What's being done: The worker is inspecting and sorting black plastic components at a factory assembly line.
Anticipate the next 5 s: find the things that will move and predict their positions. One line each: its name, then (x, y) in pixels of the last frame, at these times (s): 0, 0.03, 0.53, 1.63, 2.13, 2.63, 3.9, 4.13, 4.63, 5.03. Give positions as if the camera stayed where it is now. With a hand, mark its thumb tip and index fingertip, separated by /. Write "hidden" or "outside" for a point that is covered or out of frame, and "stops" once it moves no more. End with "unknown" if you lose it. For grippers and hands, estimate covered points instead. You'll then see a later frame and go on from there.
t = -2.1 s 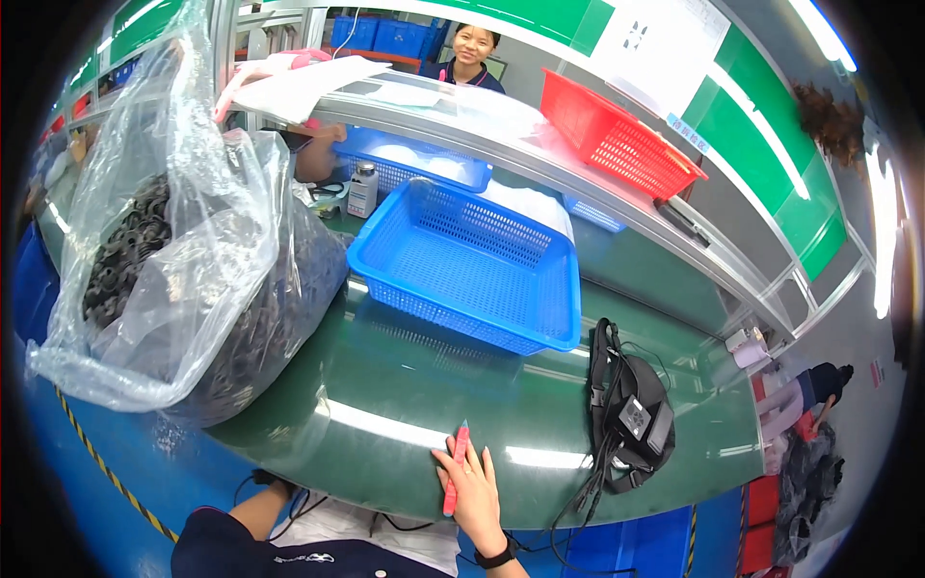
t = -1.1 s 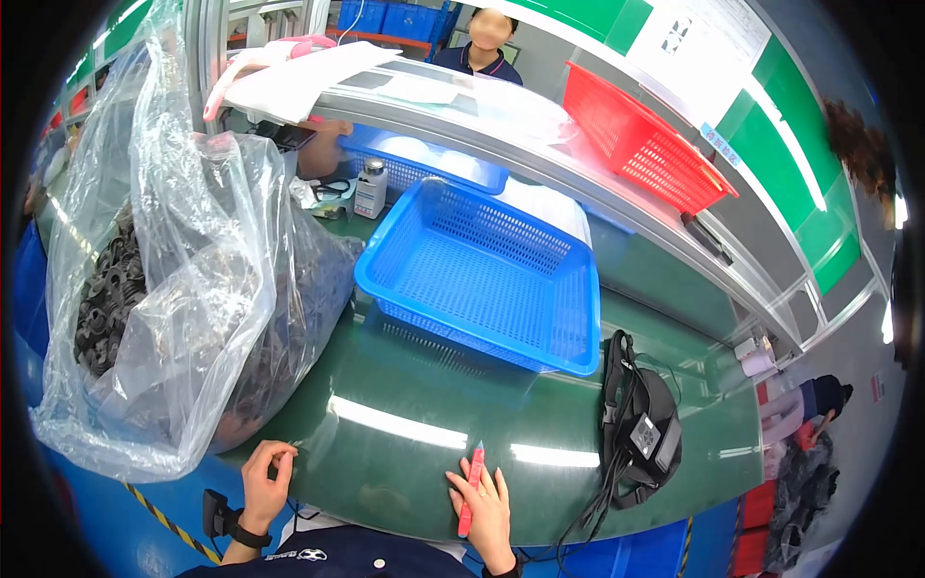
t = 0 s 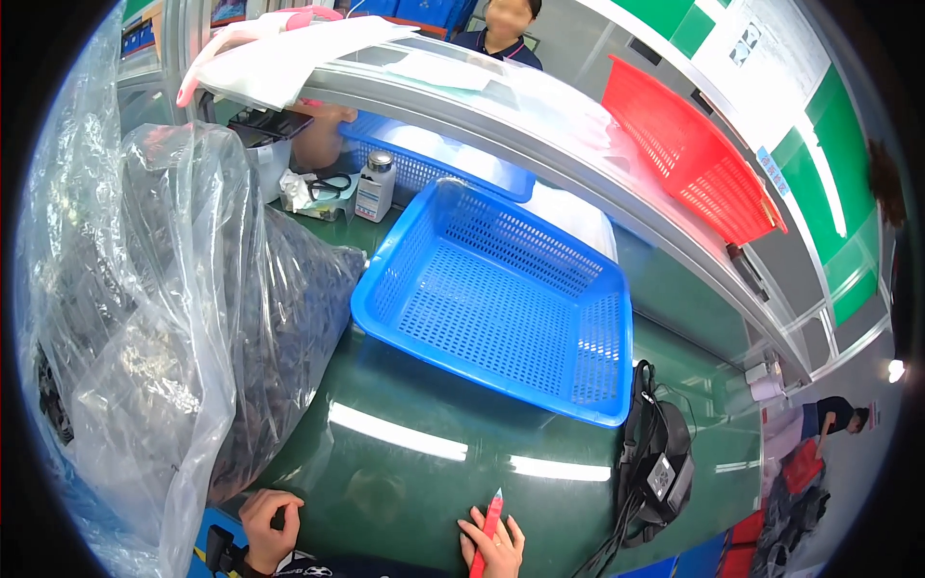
red utility knife: (487, 535) (487, 535) (485, 537) (486, 535) (571, 544) (623, 481) (660, 475) (669, 479) (675, 473) (590, 416)
black pouch with straps: (655, 462) (655, 462) (655, 462) (655, 462) (655, 462) (655, 462) (662, 457) (671, 458) (675, 467) (673, 476)
large clear plastic bag of black parts: (173, 332) (173, 332) (173, 332) (173, 332) (173, 332) (168, 315) (150, 331) stops
left hand: (291, 505)/(294, 506) (291, 505)/(295, 506) (291, 504)/(294, 507) (292, 505)/(288, 509) (95, 496)/(80, 491) (96, 467)/(85, 453) (117, 463)/(111, 453) (118, 461)/(113, 452) (120, 461)/(116, 455) (123, 465)/(119, 461)
right hand: (465, 537)/(465, 522) (465, 537)/(465, 522) (466, 536)/(469, 521) (466, 535)/(468, 519) (547, 546)/(555, 525) (590, 492)/(625, 458) (626, 493)/(664, 454) (637, 493)/(673, 457) (639, 490)/(681, 446) (560, 442)/(583, 385)

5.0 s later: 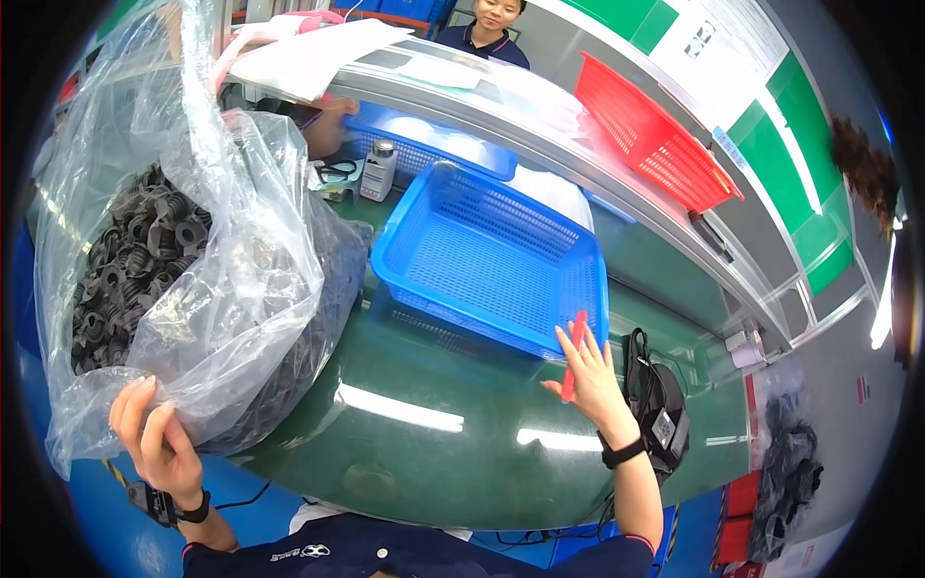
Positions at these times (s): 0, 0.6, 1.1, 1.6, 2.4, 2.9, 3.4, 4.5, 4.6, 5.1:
red utility knife: (574, 357) (603, 356) (614, 366) (510, 348) (331, 339) (308, 331) (285, 330) (336, 347) (333, 343) (365, 323)
blue plastic basket: (496, 260) (524, 278) (551, 294) stops
large clear plastic bag of black parts: (199, 282) (194, 295) (184, 329) (184, 329) (178, 321) (181, 325) (183, 322) (182, 331) (182, 322) (203, 294)
left hand: (161, 412)/(160, 403) (163, 402)/(162, 393) (87, 402)/(81, 368) (149, 322)/(154, 233) (166, 277)/(168, 165) (169, 263)/(169, 167) (174, 281)/(195, 180) (216, 239)/(232, 151) (213, 228)/(231, 147) (200, 202)/(206, 146)
right hand: (550, 382)/(566, 329) (586, 362)/(587, 342) (584, 382)/(599, 337) (476, 378)/(468, 319) (329, 382)/(265, 337) (306, 368)/(246, 324) (297, 358)/(235, 328) (337, 371)/(275, 349) (332, 363)/(275, 337) (315, 346)/(333, 268)

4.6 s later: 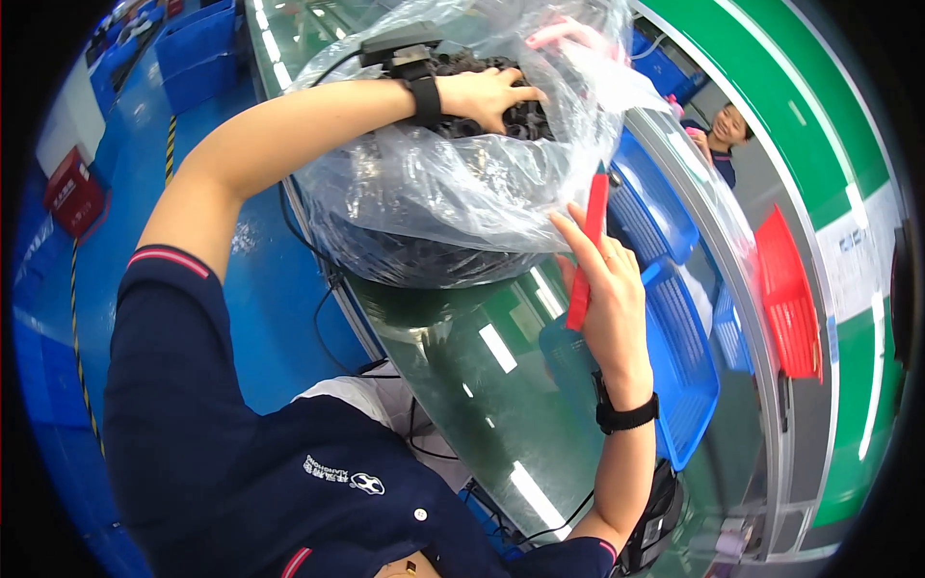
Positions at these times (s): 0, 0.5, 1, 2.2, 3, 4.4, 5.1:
red utility knife: (587, 251) (602, 259) (543, 291) (544, 236) (544, 279) (551, 238) (576, 248)
large clear plastic bag of black parts: (455, 162) (451, 164) (485, 194) (479, 153) (480, 147) (474, 150) (482, 155)
bunch of black ring-shaped parts: (494, 101) (494, 101) (494, 101) (494, 101) (494, 101) (519, 89) (521, 89)
left hand: (493, 132)/(546, 96) (492, 108)/(519, 79) (497, 106)/(540, 70) (526, 128)/(556, 93) (518, 146)/(557, 105) (508, 120)/(549, 101) (525, 88)/(555, 59)
right hand: (565, 265)/(559, 219) (553, 251)/(617, 214) (505, 290)/(555, 262) (492, 234)/(562, 215) (503, 287)/(545, 252) (534, 259)/(538, 213) (554, 270)/(557, 219)

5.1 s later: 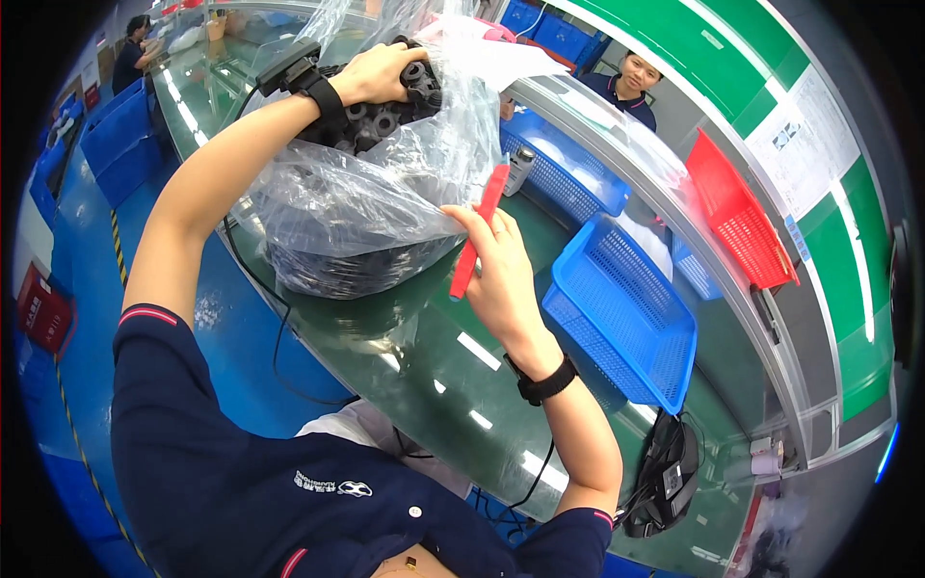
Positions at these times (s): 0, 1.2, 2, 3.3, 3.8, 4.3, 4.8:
red utility knife: (478, 231) (474, 241) (434, 103) (540, 87) (519, 123) (659, 222) (621, 350)
large clear plastic bag of black parts: (369, 173) (361, 177) (342, 169) (355, 172) (361, 183) (393, 218) (393, 218)
bunch of black ring-shaped parts: (383, 101) (377, 101) (361, 92) hidden (439, 49) (575, 129) (551, 313)
left hand: (404, 96)/(426, 59) (397, 73)/(426, 45) (458, 34)/(489, 9) unknown
right hand: (466, 259)/(450, 211) (459, 269)/(444, 216) (410, 112)/(407, 65) (493, 83)/(543, 51) (488, 111)/(517, 94) (645, 210)/(643, 189) (605, 350)/(615, 331)

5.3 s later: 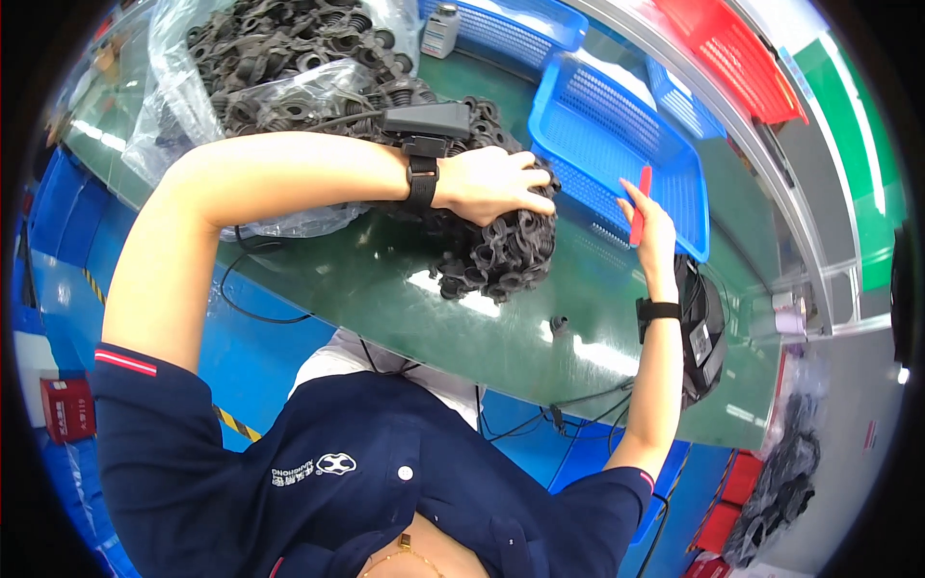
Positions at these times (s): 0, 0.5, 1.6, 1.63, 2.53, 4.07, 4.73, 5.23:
red utility knife: (640, 205) (611, 211) (514, 204) (513, 204) (432, 194) (422, 196) (493, 212) (618, 320)
bunch of black ring-shaped parts: (488, 224) (500, 231) (469, 208) (468, 206) (484, 204) (486, 214) (479, 220) (479, 220)
left hand: (497, 206)/(550, 209) (509, 224)/(571, 199) (449, 126)/(432, 106) (413, 100)/(403, 78) (314, 45)/outside (281, 73)/(330, 22) (277, 75)/(327, 18) (265, 84)/(318, 19)
right hand: (619, 205)/(624, 182) (570, 212)/(594, 168) (474, 223)/(506, 164) (474, 223)/(505, 164) (408, 229)/(396, 164) (404, 217)/(389, 174) (465, 241)/(453, 183) (596, 327)/(605, 292)

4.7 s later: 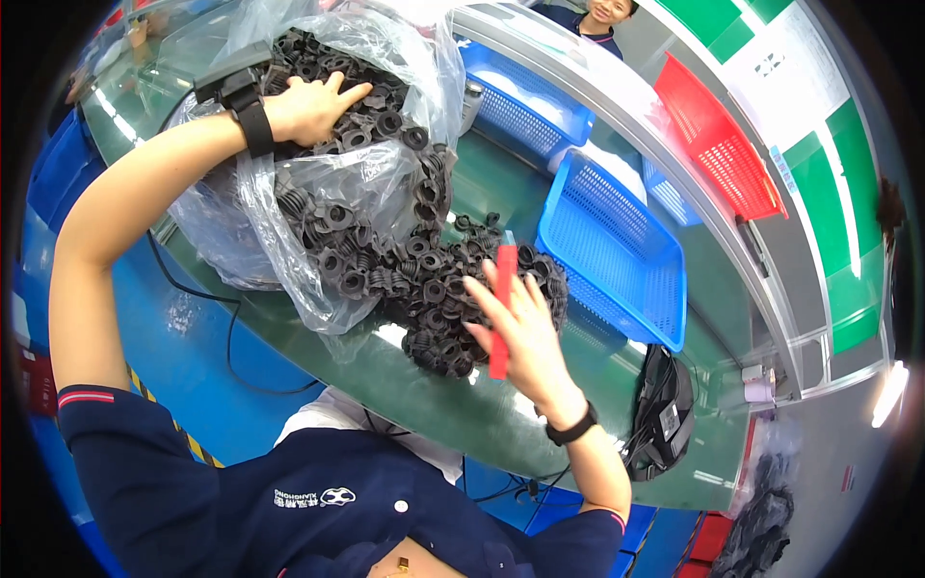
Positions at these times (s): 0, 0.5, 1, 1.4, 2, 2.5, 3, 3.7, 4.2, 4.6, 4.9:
red utility knife: (503, 311) (597, 403) (582, 409) (580, 407) (573, 402) stops
left hand: (311, 129)/(368, 81) (299, 137)/(361, 81) (279, 131)/(351, 80) (278, 133)/(351, 81) (283, 134)/(355, 81) (285, 134)/(355, 79) (290, 144)/(358, 81) (287, 145)/(356, 82) (288, 151)/(361, 84) (293, 134)/(360, 83) (298, 140)/(362, 82)
right hand: (473, 332)/(472, 282) (576, 408)/(588, 379) (567, 415)/(585, 386) (568, 415)/(584, 382) (565, 413)/(578, 378) (565, 411)/(578, 379) (565, 419)/(580, 384) (569, 419)/(582, 381) (568, 413)/(582, 379) stops

